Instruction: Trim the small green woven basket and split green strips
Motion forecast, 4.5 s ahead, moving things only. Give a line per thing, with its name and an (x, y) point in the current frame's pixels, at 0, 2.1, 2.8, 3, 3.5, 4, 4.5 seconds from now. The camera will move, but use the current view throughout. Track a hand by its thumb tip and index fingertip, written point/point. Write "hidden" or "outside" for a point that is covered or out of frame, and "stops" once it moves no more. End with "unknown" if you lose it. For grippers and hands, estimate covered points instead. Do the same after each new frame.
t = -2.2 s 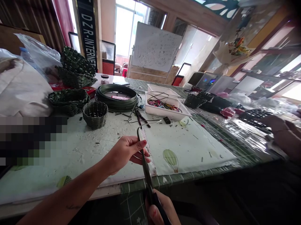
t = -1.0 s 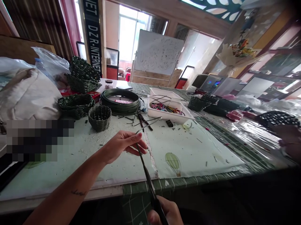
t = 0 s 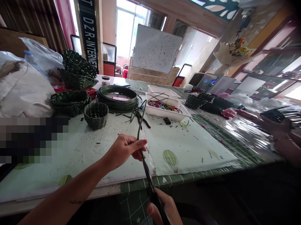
left hand: (149, 140)/(147, 151) (146, 136)/(144, 144) (146, 137)/(146, 145) (147, 138)/(146, 145) (146, 136)/(147, 145) (147, 139)/(149, 150) (148, 141)/(150, 152)

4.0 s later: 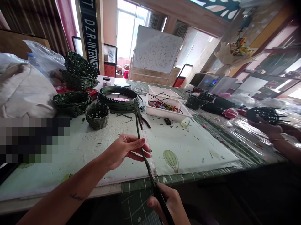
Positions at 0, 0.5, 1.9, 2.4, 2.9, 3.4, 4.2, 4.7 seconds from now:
black-handled scissors: (156, 189) (156, 189) (151, 144) (145, 130) (147, 131) stops
long green strip: (139, 135) (140, 138) (123, 97) (128, 94) (132, 96) (130, 95) (130, 96) (134, 99)
left hand: (147, 138)/(149, 150) (149, 140)/(151, 152) (131, 96)/(135, 102) (134, 90)/(135, 97) (138, 94)/(140, 100) (138, 94)/(140, 100) (139, 93)/(140, 100) (142, 97)/(145, 103)
right hand: (145, 195)/(159, 205) (145, 195)/(159, 203) (139, 149)/(154, 153) (137, 130)/(146, 136) (140, 133)/(145, 139) (139, 132)/(147, 140) (138, 133)/(147, 140) (139, 133)/(149, 138)

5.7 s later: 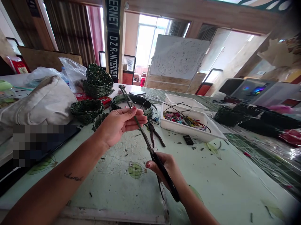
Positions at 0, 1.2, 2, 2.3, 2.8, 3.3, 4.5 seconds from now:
long green strip: (131, 109) (136, 113) (135, 114) (136, 114) (135, 115) (133, 116) (137, 112)
left hand: (138, 107)/(143, 112) (144, 113)/(149, 118) (138, 106)/(144, 112) (140, 108)/(145, 114) (138, 107)/(145, 113) (136, 112)/(141, 115) (144, 110)/(148, 117)
right hand: (143, 161)/(159, 167) (143, 161)/(154, 170) (143, 163)/(153, 171) (143, 163)/(150, 170) (143, 163)/(151, 173) (151, 156)/(163, 172) (145, 161)/(155, 170)

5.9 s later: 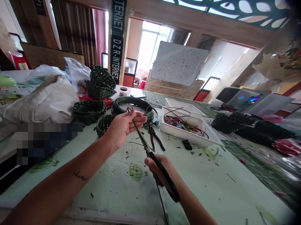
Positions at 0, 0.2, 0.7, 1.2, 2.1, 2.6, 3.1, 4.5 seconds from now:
long green strip: (133, 119) (133, 119) (139, 120) (139, 120) (143, 124) (141, 126) (139, 122) (134, 119)
left hand: (137, 111)/(142, 114) (137, 109)/(143, 113) (145, 114)/(151, 118) (144, 114)/(151, 119) (150, 118)/(156, 124) (147, 118)/(153, 123) (138, 106)/(150, 109) (139, 114)/(146, 115)
right hand: (141, 157)/(153, 169) (142, 155)/(152, 165) (146, 163)/(154, 171) (143, 162)/(154, 171) (145, 161)/(154, 171) (142, 160)/(153, 170) (144, 165)/(155, 173) (143, 163)/(155, 171)

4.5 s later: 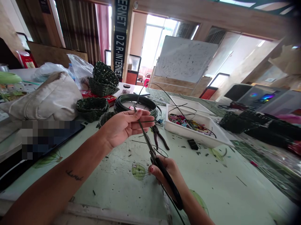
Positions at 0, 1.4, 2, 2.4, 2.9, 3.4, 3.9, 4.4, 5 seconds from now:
long green strip: (137, 116) (139, 115) (141, 117) (141, 115) (134, 111) (136, 112) (138, 112) (137, 113) (139, 115)
left hand: (143, 112)/(150, 113) (147, 115)/(153, 117) (149, 118)/(155, 120) (142, 105)/(152, 107) (142, 109)/(149, 114) (145, 114)/(151, 117) (147, 116)/(153, 119) (147, 116)/(151, 120) (150, 119)/(154, 123)

